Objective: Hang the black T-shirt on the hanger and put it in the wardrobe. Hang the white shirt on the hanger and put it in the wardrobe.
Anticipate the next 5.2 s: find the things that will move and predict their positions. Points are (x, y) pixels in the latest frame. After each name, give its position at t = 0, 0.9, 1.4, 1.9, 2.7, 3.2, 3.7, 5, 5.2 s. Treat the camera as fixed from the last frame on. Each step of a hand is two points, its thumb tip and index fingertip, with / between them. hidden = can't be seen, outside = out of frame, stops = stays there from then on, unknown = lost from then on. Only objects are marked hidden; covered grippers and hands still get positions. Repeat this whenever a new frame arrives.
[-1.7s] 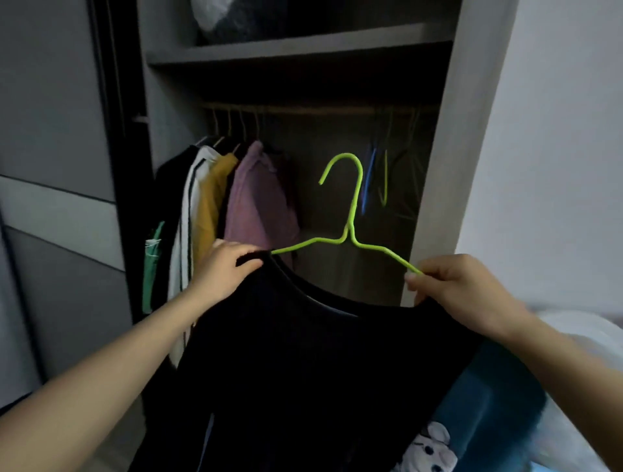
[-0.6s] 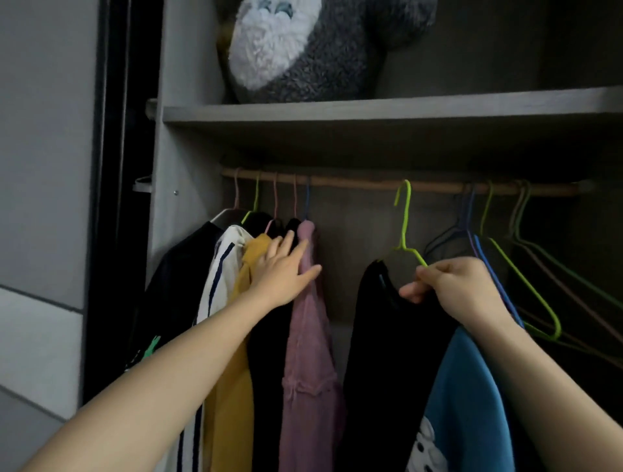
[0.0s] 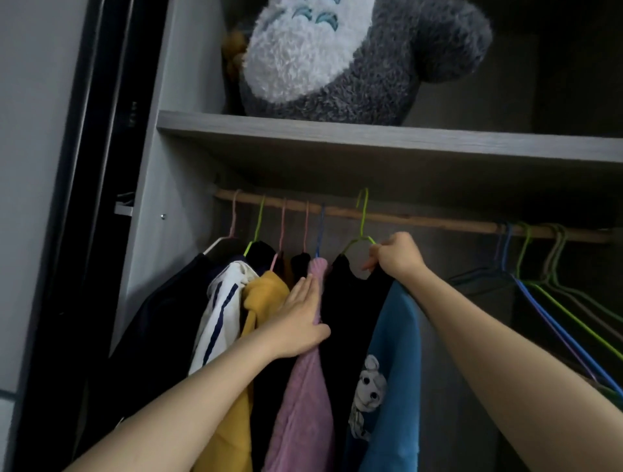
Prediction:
black T-shirt with blue sleeves: (370, 365) (374, 428) (366, 443) outside hidden hidden hidden hidden hidden
lime green hanger: (361, 236) (360, 266) (360, 266) (360, 266) hidden hidden hidden hidden hidden
purple hanger: (498, 272) (498, 272) (504, 254) (489, 299) hidden hidden hidden hidden hidden
left hand: (323, 322)/(312, 271) (404, 315)/(387, 272) (373, 323)/(377, 294) (413, 392)/(410, 335) unknown
right hand: (372, 249)/(367, 264) (530, 296)/(530, 281) (565, 303)/(556, 289) outside/(622, 341) unknown

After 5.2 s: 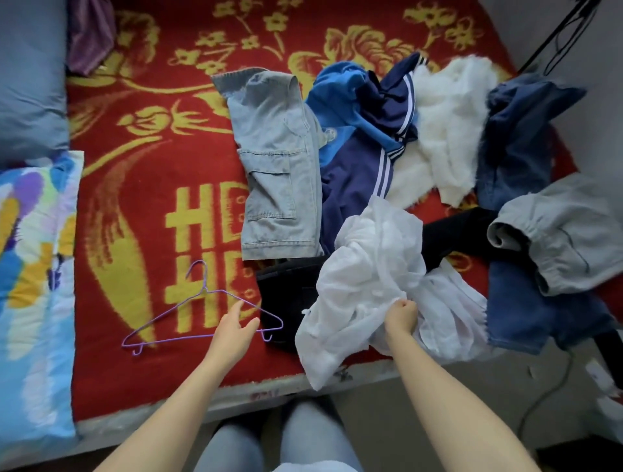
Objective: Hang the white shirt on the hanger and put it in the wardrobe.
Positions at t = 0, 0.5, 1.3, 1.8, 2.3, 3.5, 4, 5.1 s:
white shirt: (380, 287) (458, 318) hidden (109, 326) (120, 262) hidden outside outside
left hand: (256, 318)/(243, 298) (351, 252)/(322, 176) unknown
right hand: (402, 301)/(394, 304) (503, 121)/(502, 150) unknown

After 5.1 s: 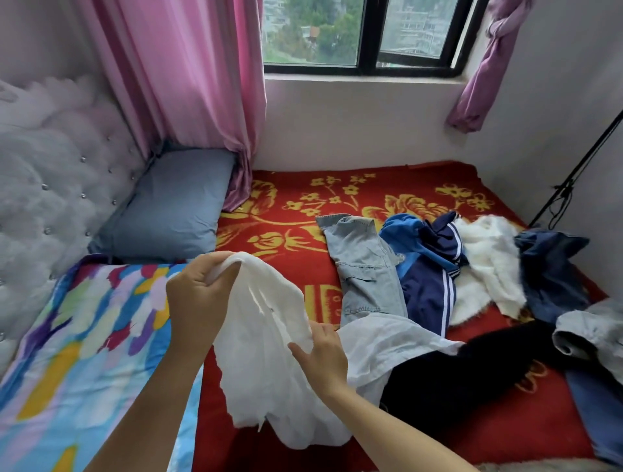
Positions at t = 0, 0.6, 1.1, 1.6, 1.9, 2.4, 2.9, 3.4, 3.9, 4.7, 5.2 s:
purple hanger: (314, 379) (314, 379) (314, 379) (314, 379) (314, 379) (314, 379) (314, 379) (314, 379) (311, 380) (287, 274) (231, 190)
white shirt: (292, 360) (278, 367) (290, 363) (308, 366) (298, 273) (245, 196) (243, 311) (255, 318) (261, 321) (225, 315) (211, 272)
left hand: (236, 257)/(234, 254) (244, 261)/(242, 258) (213, 285)/(205, 275) (234, 374)/(211, 373) (163, 185)/(145, 197) (31, 107)/outside (177, 341)/(167, 348) (196, 374)/(176, 385) (211, 392)/(200, 411) (177, 295)/(178, 292) (180, 163)/(185, 155)
right hand: (293, 337)/(305, 315) (274, 341)/(295, 322) (376, 313)/(374, 307) (426, 273)/(420, 265) (372, 136)/(372, 128) (313, 54)/(317, 47) (320, 258)/(321, 262) (320, 319)/(330, 308) (335, 391)/(342, 372) (315, 275)/(317, 281) (259, 187)/(269, 210)

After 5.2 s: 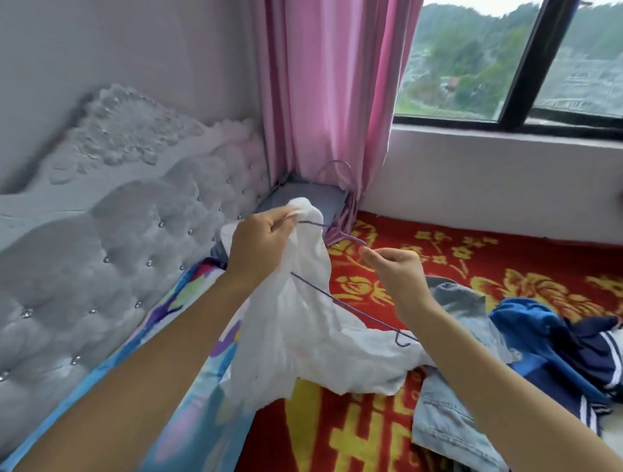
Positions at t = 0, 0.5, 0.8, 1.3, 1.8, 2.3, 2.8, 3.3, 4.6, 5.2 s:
purple hanger: (331, 253) (375, 213) (374, 169) (370, 107) (255, 143) (249, 162) (212, 133) (184, 63) (281, 120) (315, 145)
white shirt: (292, 321) (293, 294) (280, 296) (261, 285) (273, 289) (275, 274) (259, 275) (240, 273) (286, 298) (240, 303)
left hand: (294, 212)/(300, 204) (324, 199)/(322, 153) (316, 125)/(308, 127) (307, 59)/(294, 73) (201, 158)/(187, 149) (203, 167)/(188, 172) (170, 140)/(162, 148) (137, 92)/(144, 117) (232, 132)/(231, 130) (274, 156)/(276, 149)
right hand: (360, 246)/(365, 270) (406, 213)/(399, 230) (462, 211)/(460, 198) (331, 284)/(352, 269) (424, 192)/(425, 203) (420, 140)/(420, 166) (402, 135)/(401, 132) (389, 209)/(395, 216) (417, 249)/(417, 251) (340, 139)/(381, 98)

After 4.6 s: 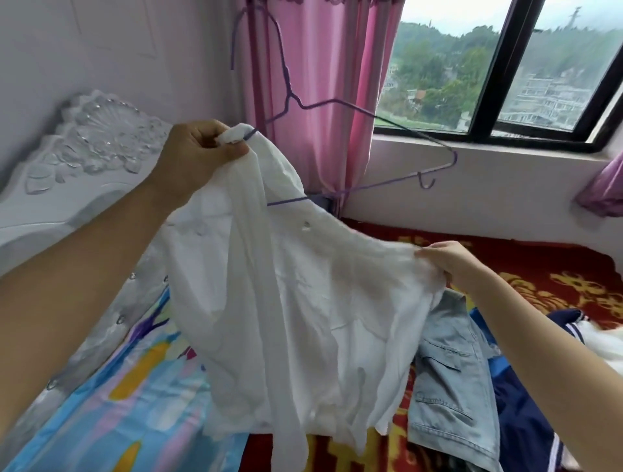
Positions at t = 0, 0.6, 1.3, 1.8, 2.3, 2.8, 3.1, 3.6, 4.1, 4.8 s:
purple hanger: (302, 136) (339, 162) (398, 237) (449, 193) outside outside outside (597, 310) (465, 314) (442, 225)
white shirt: (297, 307) (257, 312) (280, 314) (340, 285) (484, 266) (448, 323) (430, 364) (413, 354) (382, 375) (364, 334)
left hand: (246, 146)/(251, 145) (286, 169)/(290, 163) (297, 170)/(298, 178) (367, 182)/(342, 174) (429, 277)/(422, 287) (364, 219)/(391, 251) (360, 309)/(378, 301) (344, 208)/(343, 217) (384, 217)/(382, 226) (367, 171)/(377, 150)
right hand: (414, 254)/(413, 256) (350, 153)/(385, 116) (371, 174)/(396, 195) (374, 155)/(414, 152) outside outside outside (621, 245)/(606, 272) (452, 289)/(462, 305) (497, 284)/(492, 280)

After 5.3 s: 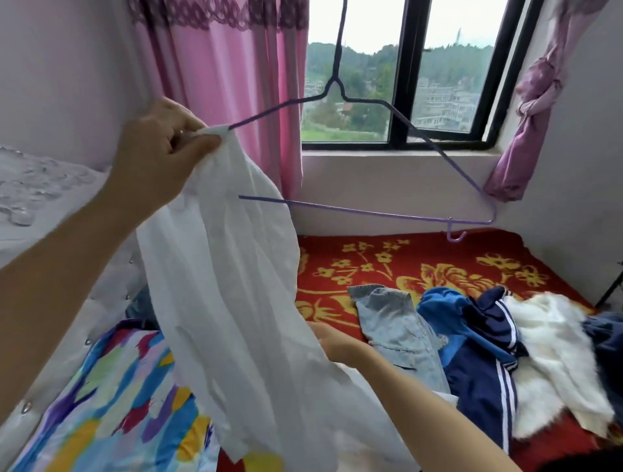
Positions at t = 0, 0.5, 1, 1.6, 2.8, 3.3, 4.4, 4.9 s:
purple hanger: (336, 136) (209, 136) (261, 221) (268, 196) hidden hidden hidden hidden
white shirt: (253, 326) (238, 335) (272, 339) (261, 313) hidden hidden hidden hidden
left hand: (215, 131)/(205, 132) (115, 168)/(110, 169) (160, 229)/(161, 231) (178, 217)/(182, 215) unknown
right hand: (297, 350)/(283, 342) (366, 265)/(388, 265) (387, 212)/(385, 210) (297, 245)/(296, 239) unknown

